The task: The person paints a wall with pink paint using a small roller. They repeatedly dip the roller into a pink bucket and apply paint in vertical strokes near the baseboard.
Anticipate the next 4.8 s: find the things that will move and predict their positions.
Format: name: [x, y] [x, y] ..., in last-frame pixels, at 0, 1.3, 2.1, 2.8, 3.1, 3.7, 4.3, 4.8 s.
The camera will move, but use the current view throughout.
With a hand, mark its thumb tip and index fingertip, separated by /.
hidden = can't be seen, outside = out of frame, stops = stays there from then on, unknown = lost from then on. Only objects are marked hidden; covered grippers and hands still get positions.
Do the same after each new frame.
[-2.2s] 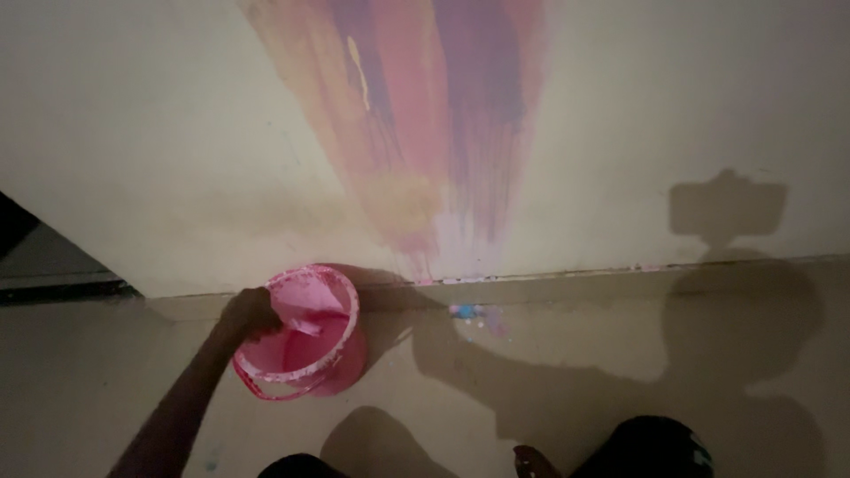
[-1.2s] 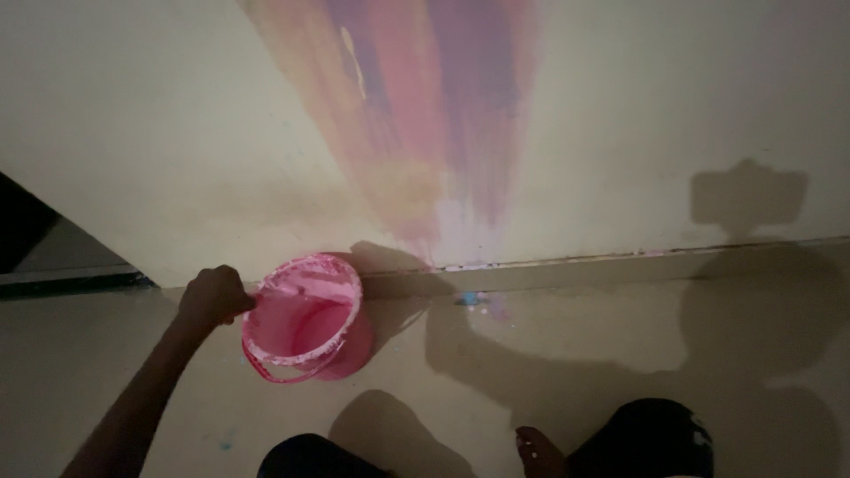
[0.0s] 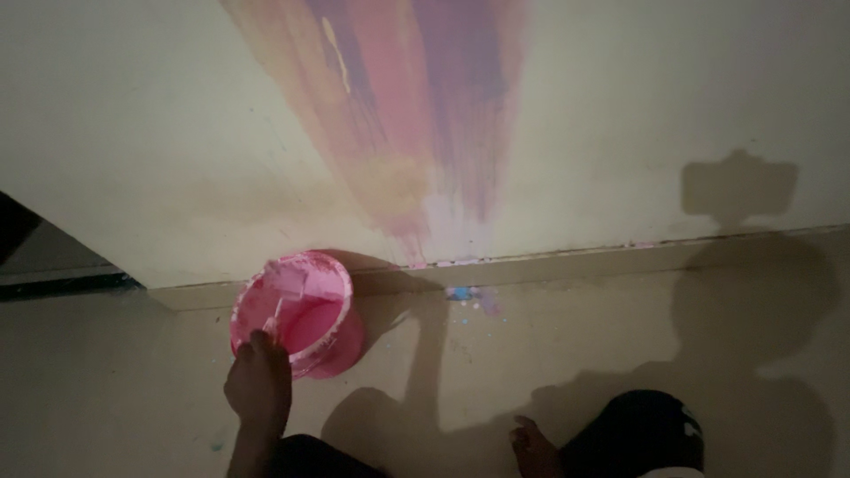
small paint roller with red handle: [279, 309] [406, 108] [424, 142] [432, 163] [433, 172] [437, 198] [436, 203] [433, 222]
left hand: [276, 345]/[263, 341] [424, 163]/[403, 156] [443, 191]/[430, 192] [449, 204]/[431, 205] [450, 212]/[437, 226] [452, 232]/[440, 242] [449, 239]/[436, 249] [443, 255]/[433, 265]

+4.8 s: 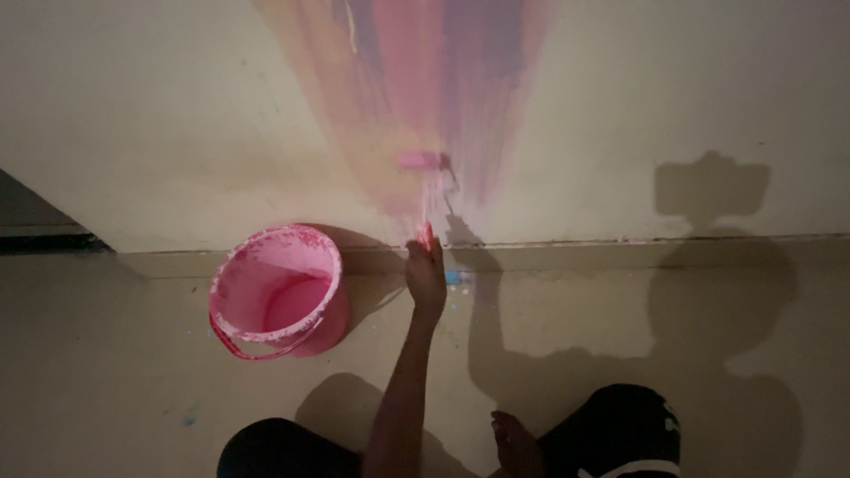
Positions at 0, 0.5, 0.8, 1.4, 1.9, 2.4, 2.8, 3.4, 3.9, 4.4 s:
small paint roller with red handle: [426, 203] [432, 235] [426, 227] [430, 258] [475, 201] [441, 220] [426, 156] [436, 157] [444, 199] [454, 176]
left hand: [435, 237]/[424, 247] [451, 260]/[438, 270] [447, 256]/[441, 268] [436, 260]/[448, 274] [461, 203]/[470, 216] [466, 232]/[470, 248] [448, 204]/[434, 216] [448, 209]/[433, 217] [456, 238]/[438, 243] [465, 214]/[450, 229]
right hand: [491, 412]/[489, 404] [497, 422]/[494, 411] [497, 420]/[494, 414] [502, 422]/[496, 414] [507, 417]/[495, 410] [503, 409]/[495, 407] [502, 406]/[496, 407] [505, 418]/[498, 412] [505, 423]/[497, 416] [480, 250]/[463, 244]

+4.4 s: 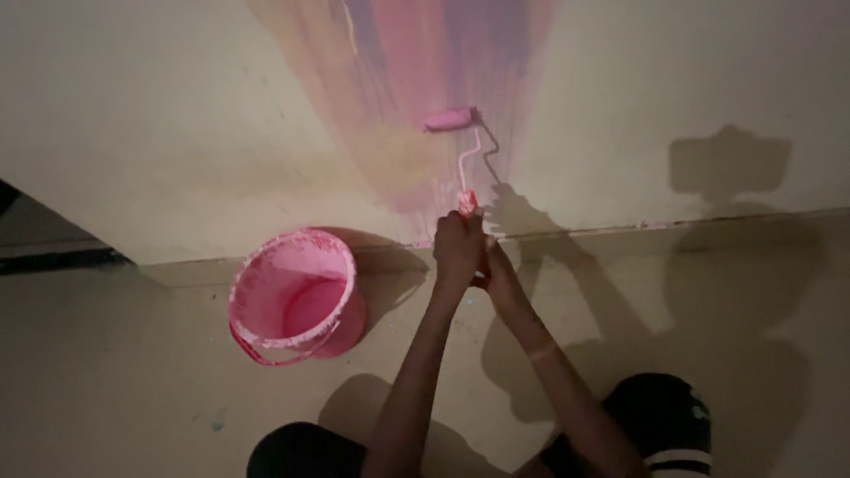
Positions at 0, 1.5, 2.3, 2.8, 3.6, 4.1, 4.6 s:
small paint roller with red handle: [464, 170] [405, 22] [382, 74] [362, 46] [397, 157] [462, 132] [479, 226]
left hand: [476, 208]/[462, 224] [311, 348]/[312, 340] [316, 350]/[318, 346] [319, 352]/[318, 346] [311, 351]/[314, 348] [306, 353]/[310, 347] [299, 353]/[307, 347]
right hand: [494, 244]/[476, 239] [423, 118]/[421, 143] [395, 139]/[397, 161] [373, 82]/[376, 109] [411, 225]/[412, 237] [461, 205]/[460, 219] [481, 265]/[479, 284]

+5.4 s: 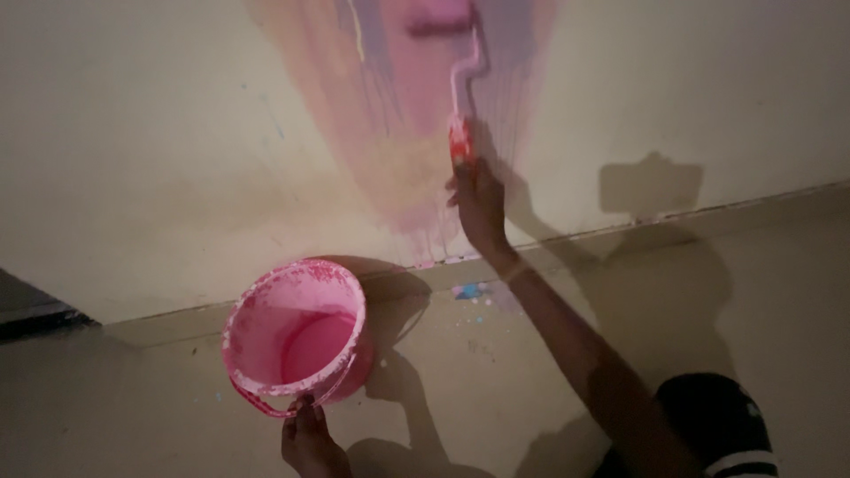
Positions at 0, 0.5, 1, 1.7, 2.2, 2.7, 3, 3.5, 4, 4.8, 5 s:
small paint roller with red handle: [457, 96] [460, 128] [463, 164] [498, 81] [508, 90] [522, 35] [517, 69] [517, 106] [512, 97] [505, 160] [504, 219]
right hand: [462, 172]/[459, 189] [458, 189]/[469, 190] [459, 217]/[470, 219] [487, 154]/[497, 159] [498, 160]/[506, 165] [503, 116]/[511, 124] [498, 139]/[507, 147] [502, 175]/[512, 184] [500, 177]/[510, 183] [496, 219]/[503, 226] [493, 268]/[501, 269]

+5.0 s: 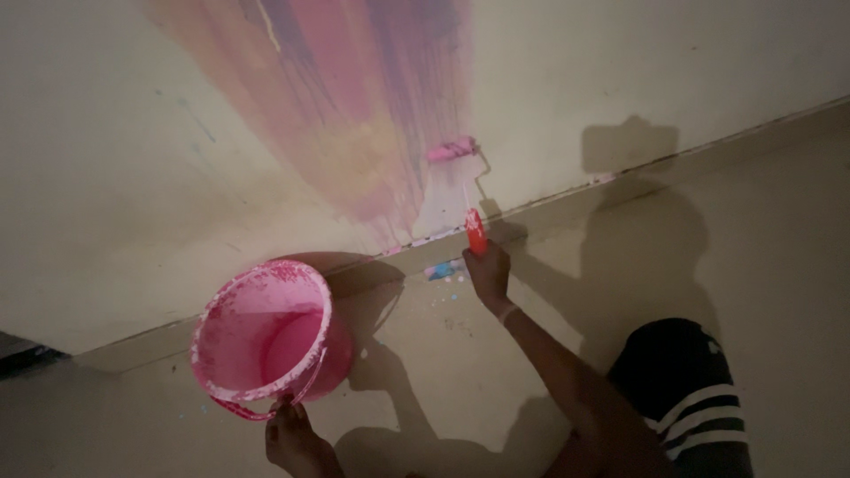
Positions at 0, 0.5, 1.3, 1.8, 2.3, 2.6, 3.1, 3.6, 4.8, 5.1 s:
small paint roller with red handle: [469, 195] [463, 166] [467, 196] [461, 142] [473, 237] [459, 87] [466, 163] outside [433, 139] [447, 221]
right hand: [464, 246]/[473, 246] [461, 223]/[468, 227] [464, 246]/[472, 249] [460, 212]/[470, 219] [471, 282]/[480, 284] [451, 161]/[462, 167] [466, 217]/[474, 223] [431, 34]/[443, 50] [445, 205]/[454, 210] [449, 269]/[458, 270]

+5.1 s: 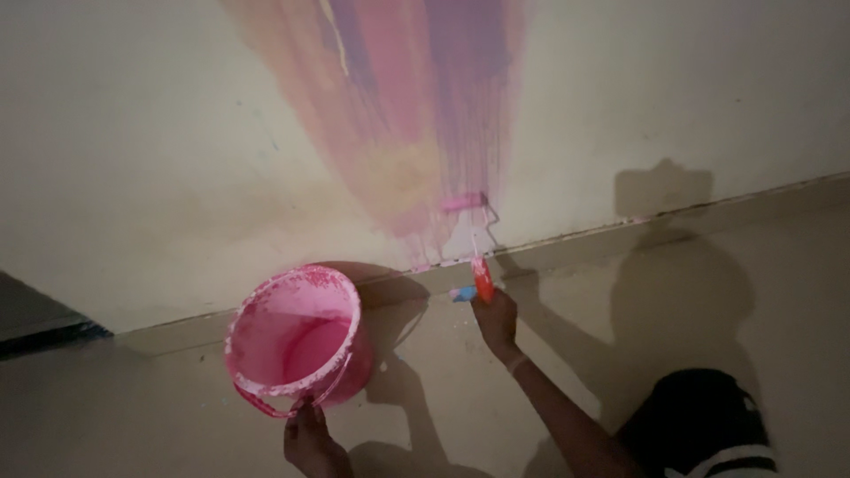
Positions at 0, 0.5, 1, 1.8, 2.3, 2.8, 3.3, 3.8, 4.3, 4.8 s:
small paint roller with red handle: [475, 246] [437, 29] [461, 206] [466, 250] [417, 54] [427, 109] [454, 247] [462, 278] [450, 209] [460, 244]
right hand: [473, 293]/[482, 295] [431, 76]/[443, 76] [462, 263]/[470, 264] [464, 296]/[474, 294] [416, 110]/[426, 113] [434, 179]/[443, 180] [453, 294]/[461, 292] [461, 321]/[471, 321] [449, 268]/[458, 268] [459, 292]/[468, 289]

